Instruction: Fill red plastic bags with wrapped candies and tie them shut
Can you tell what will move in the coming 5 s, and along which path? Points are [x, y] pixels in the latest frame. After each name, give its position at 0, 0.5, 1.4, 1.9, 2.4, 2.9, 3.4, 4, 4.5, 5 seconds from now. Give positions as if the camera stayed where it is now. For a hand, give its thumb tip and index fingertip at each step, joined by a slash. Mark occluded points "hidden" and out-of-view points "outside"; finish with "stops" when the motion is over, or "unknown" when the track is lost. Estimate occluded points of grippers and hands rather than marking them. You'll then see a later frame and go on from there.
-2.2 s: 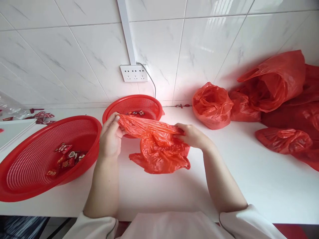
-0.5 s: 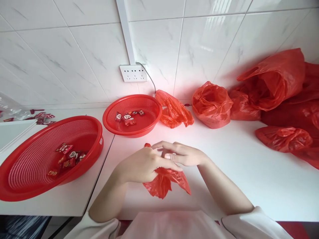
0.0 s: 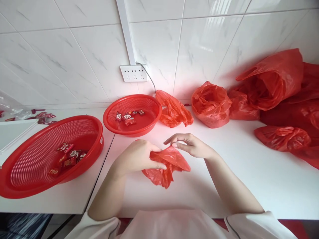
red plastic bag: [166, 166] [179, 168] [164, 154] [168, 153] [160, 148] [161, 149] [166, 146] [162, 155] stops
left hand: [164, 164]/[158, 163] [147, 161]/[151, 168] [155, 148]/[151, 154] [160, 151]/[156, 156] [148, 163]/[149, 141] [157, 158]/[150, 141] [150, 150]/[151, 146] [154, 171]/[160, 150] [148, 138]/[153, 140] [132, 135]/[137, 133]
right hand: [174, 147]/[170, 149] [182, 150]/[190, 161] [182, 154]/[183, 158] unknown

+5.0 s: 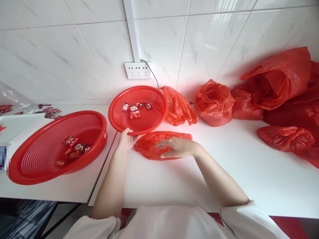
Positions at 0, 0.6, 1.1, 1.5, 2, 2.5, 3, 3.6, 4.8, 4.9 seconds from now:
small red plastic colander: [138, 110] [145, 100] [153, 99] [145, 102] [150, 101] [166, 105] [144, 97] [148, 98] [143, 98] [149, 99]
dark red wrapped candy: hidden [157, 124] [162, 129] [166, 133] [166, 146] stops
red candy with white cartoon face: hidden [158, 115] [158, 115] [158, 115] [158, 115] [159, 125] [162, 126] hidden [159, 149] [159, 149]
red and white wrapped candy: hidden [146, 125] [146, 125] [146, 125] [146, 125] [146, 125] [146, 125] [153, 125] [158, 142] hidden
left hand: [134, 130]/[139, 129] [146, 137]/[149, 133] [149, 138]/[149, 132] [145, 136]/[146, 134] [148, 138]/[149, 133] [154, 142]/[157, 138] [145, 135]/[146, 130] [150, 138]/[150, 132] [147, 136]/[147, 133] [149, 138]/[149, 133]
right hand: [163, 157]/[155, 148] [163, 136]/[158, 132] [159, 139]/[158, 125] [164, 136]/[162, 135] [164, 129]/[160, 127] [162, 129]/[161, 129] [163, 129]/[161, 128] [159, 132]/[155, 127] [169, 123]/[167, 124] [166, 125]/[165, 122]

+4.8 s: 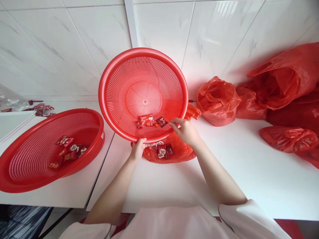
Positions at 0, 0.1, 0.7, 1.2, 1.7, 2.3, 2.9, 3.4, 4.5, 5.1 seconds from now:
small red plastic colander: [143, 96] [149, 98] [150, 100] [148, 98] [155, 99] [150, 98] [168, 98] [169, 100] [158, 98] [159, 99]
dark candy with white cartoon face: [161, 122] [164, 124] [171, 130] [164, 153] stops
small orange-red wrapped candy: [157, 125] [157, 125] [157, 125] [157, 125] [160, 134] [163, 133] [171, 157] stops
square red candy packet: [146, 120] [146, 120] [146, 120] [146, 120] [146, 120] [146, 120] [146, 120] [159, 138] [179, 117] [173, 124]
left hand: [147, 138]/[148, 134] [149, 140]/[150, 134] [147, 139]/[150, 134] [148, 138]/[150, 134] [149, 140]/[151, 136] [147, 139]/[149, 135] [153, 143]/[155, 139] [152, 143]/[153, 139] [149, 141]/[151, 139] [150, 141]/[152, 137]
right hand: [171, 124]/[169, 125] [168, 126]/[167, 122] [169, 133]/[164, 131] [168, 129]/[166, 131] [161, 147]/[155, 139] [164, 135]/[163, 134] [165, 132]/[160, 123] [159, 148]/[154, 133] [181, 111]/[175, 113] [176, 115]/[172, 122]

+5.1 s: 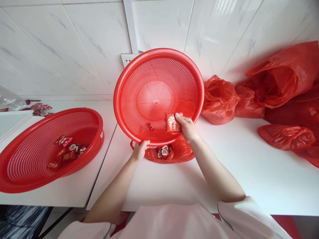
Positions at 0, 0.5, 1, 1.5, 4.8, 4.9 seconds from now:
red plastic bag: [168, 153] [168, 153] [168, 153] [168, 153] [163, 149] [159, 148]
small red plastic colander: [159, 98] [155, 97] [142, 94] [171, 100] [128, 109] [128, 109]
square red candy packet: [173, 123] [172, 125] [166, 152] stops
left hand: [150, 140]/[152, 136] [148, 139]/[149, 135] [144, 136]/[144, 129] [155, 143]/[154, 133] [126, 144]/[125, 144] [138, 147]/[136, 148]
right hand: [176, 114]/[172, 120] [172, 120]/[169, 119] [171, 137]/[171, 140] [158, 138]/[152, 130] [151, 151]/[147, 138] [175, 147]/[177, 130]

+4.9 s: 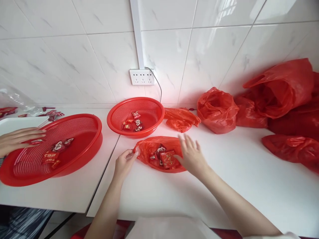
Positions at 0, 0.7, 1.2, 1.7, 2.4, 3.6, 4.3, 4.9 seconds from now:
red plastic bag: [162, 154] [174, 147] [163, 147] [166, 156] [157, 141] [174, 142] [179, 152] [280, 161]
left hand: [142, 152]/[139, 153] [156, 131]/[149, 104] [155, 123]/[147, 103] unknown
right hand: [178, 154]/[179, 137] [194, 120]/[188, 128] [183, 145]/[185, 148] [166, 137]/[156, 136] [174, 148]/[170, 147] [243, 103]/[233, 121] [169, 153]/[169, 134] [287, 142]/[286, 143]

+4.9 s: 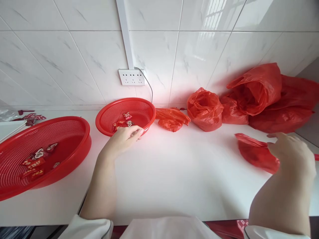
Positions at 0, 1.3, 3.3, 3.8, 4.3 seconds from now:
red plastic bag: [259, 154] [295, 151] stops
red plastic bag: [172, 119] [164, 133] [157, 159] [155, 157] [156, 154]
left hand: [143, 132]/[144, 137] [161, 149]/[159, 139] [143, 167]/[152, 154] [150, 155]/[155, 149] [147, 164]/[149, 142]
right hand: [264, 137]/[263, 138] [174, 128]/[171, 128] [170, 156]/[168, 152] [166, 156]/[160, 152] [169, 162]/[161, 140]

